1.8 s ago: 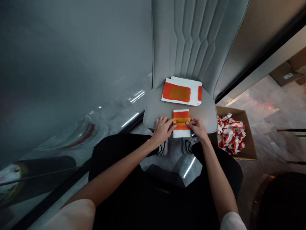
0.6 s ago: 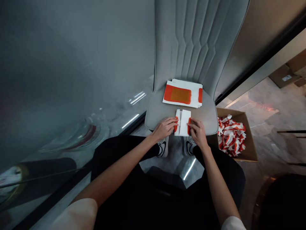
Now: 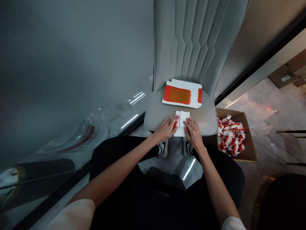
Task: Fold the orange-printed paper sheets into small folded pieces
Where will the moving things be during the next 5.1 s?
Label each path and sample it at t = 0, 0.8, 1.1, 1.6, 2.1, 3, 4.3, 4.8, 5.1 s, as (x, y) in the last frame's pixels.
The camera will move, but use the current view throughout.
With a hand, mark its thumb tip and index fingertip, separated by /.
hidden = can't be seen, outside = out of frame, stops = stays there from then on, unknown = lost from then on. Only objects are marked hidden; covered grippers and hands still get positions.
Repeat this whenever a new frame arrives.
left hand: (178, 128)/(180, 121) (179, 127)/(184, 121) (182, 124)/(184, 121) (181, 123)/(183, 117) (181, 123)/(186, 118) (176, 117)/(176, 111) (178, 117)/(181, 117) stops
right hand: (186, 129)/(183, 122) (187, 117)/(189, 118) (187, 118)/(186, 116) (184, 120)/(182, 119) (187, 128)/(184, 120) (180, 127)/(180, 119) (180, 125)/(181, 119) (179, 119)/(177, 116) (182, 115)/(179, 114)

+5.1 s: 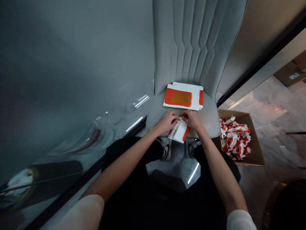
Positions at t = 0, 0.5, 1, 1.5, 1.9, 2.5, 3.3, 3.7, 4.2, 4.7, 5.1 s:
left hand: (177, 120)/(181, 121) (174, 119)/(175, 116) (183, 129)/(185, 127) (184, 129)/(186, 129) (183, 130)/(184, 130) (181, 128)/(182, 129) (182, 126)/(183, 126) (181, 126)/(184, 121) (177, 121)/(178, 118) (177, 121)/(175, 117) (176, 120)/(176, 115)
right hand: (184, 118)/(180, 117) (192, 121)/(188, 118) (191, 135)/(192, 130) (188, 128)/(190, 130) (184, 124)/(187, 127) (185, 122)/(187, 121) (186, 122)/(184, 122) (185, 125)/(181, 124) (187, 128)/(182, 124) (184, 128)/(180, 124) (184, 127)/(179, 123)

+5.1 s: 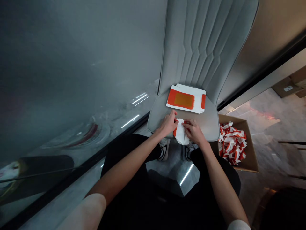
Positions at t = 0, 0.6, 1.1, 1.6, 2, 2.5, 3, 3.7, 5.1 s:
folded orange-printed paper: (181, 132) (183, 134) (180, 136) (176, 138) (183, 125) (185, 123) (183, 120) (182, 122) (182, 138)
left hand: (177, 121)/(177, 116) (179, 126)/(181, 126) (181, 126)/(181, 125) (183, 126)/(181, 123) (173, 118)/(175, 119) (177, 128)/(177, 121) (174, 118)/(173, 116) (176, 122)/(174, 115) (183, 137)/(181, 134)
right hand: (185, 128)/(180, 124) (185, 126)/(181, 125) (184, 128)/(184, 124) (184, 125)/(185, 127) (195, 117)/(195, 118) (196, 118)/(196, 119) (197, 122)/(192, 116) (191, 124)/(191, 119) (187, 139)/(189, 135)

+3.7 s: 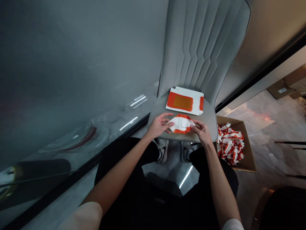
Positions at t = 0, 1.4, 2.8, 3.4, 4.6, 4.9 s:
folded orange-printed paper: (181, 124) (181, 140) (183, 152) (183, 154) (184, 149) (184, 149)
left hand: (175, 124)/(174, 117) (183, 138)/(180, 136) (178, 150)/(182, 149) (183, 157)/(183, 159) (177, 149)/(180, 144) (179, 144)/(179, 142)
right hand: (191, 126)/(191, 121) (187, 141)/(188, 137) (190, 150)/(187, 150) (189, 155)/(187, 149) (191, 148)/(190, 144) (188, 149)/(186, 144)

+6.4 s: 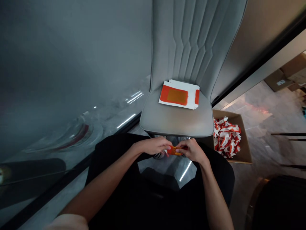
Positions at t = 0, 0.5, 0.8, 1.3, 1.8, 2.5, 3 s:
folded orange-printed paper: (175, 151) (178, 151) (178, 149) (178, 146) (179, 145) (182, 138) (182, 136)
left hand: (174, 150)/(171, 155) (178, 148)/(171, 152) (181, 151)/(175, 153) (182, 152)/(175, 151) (179, 148)/(175, 149) (180, 139)/(179, 144) (179, 139)/(178, 141)
right hand: (176, 151)/(173, 150) (179, 147)/(177, 149) (181, 147)/(179, 148) (181, 146)/(180, 148) (185, 142)/(184, 141) (185, 138)/(184, 138) (187, 138)/(187, 131)

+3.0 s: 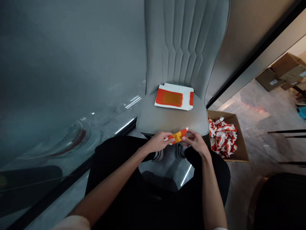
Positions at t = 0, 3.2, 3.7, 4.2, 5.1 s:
left hand: (175, 139)/(174, 142) (186, 114)/(187, 113) (169, 102)/(171, 99) (164, 105)/(160, 99) (160, 97)/(159, 98)

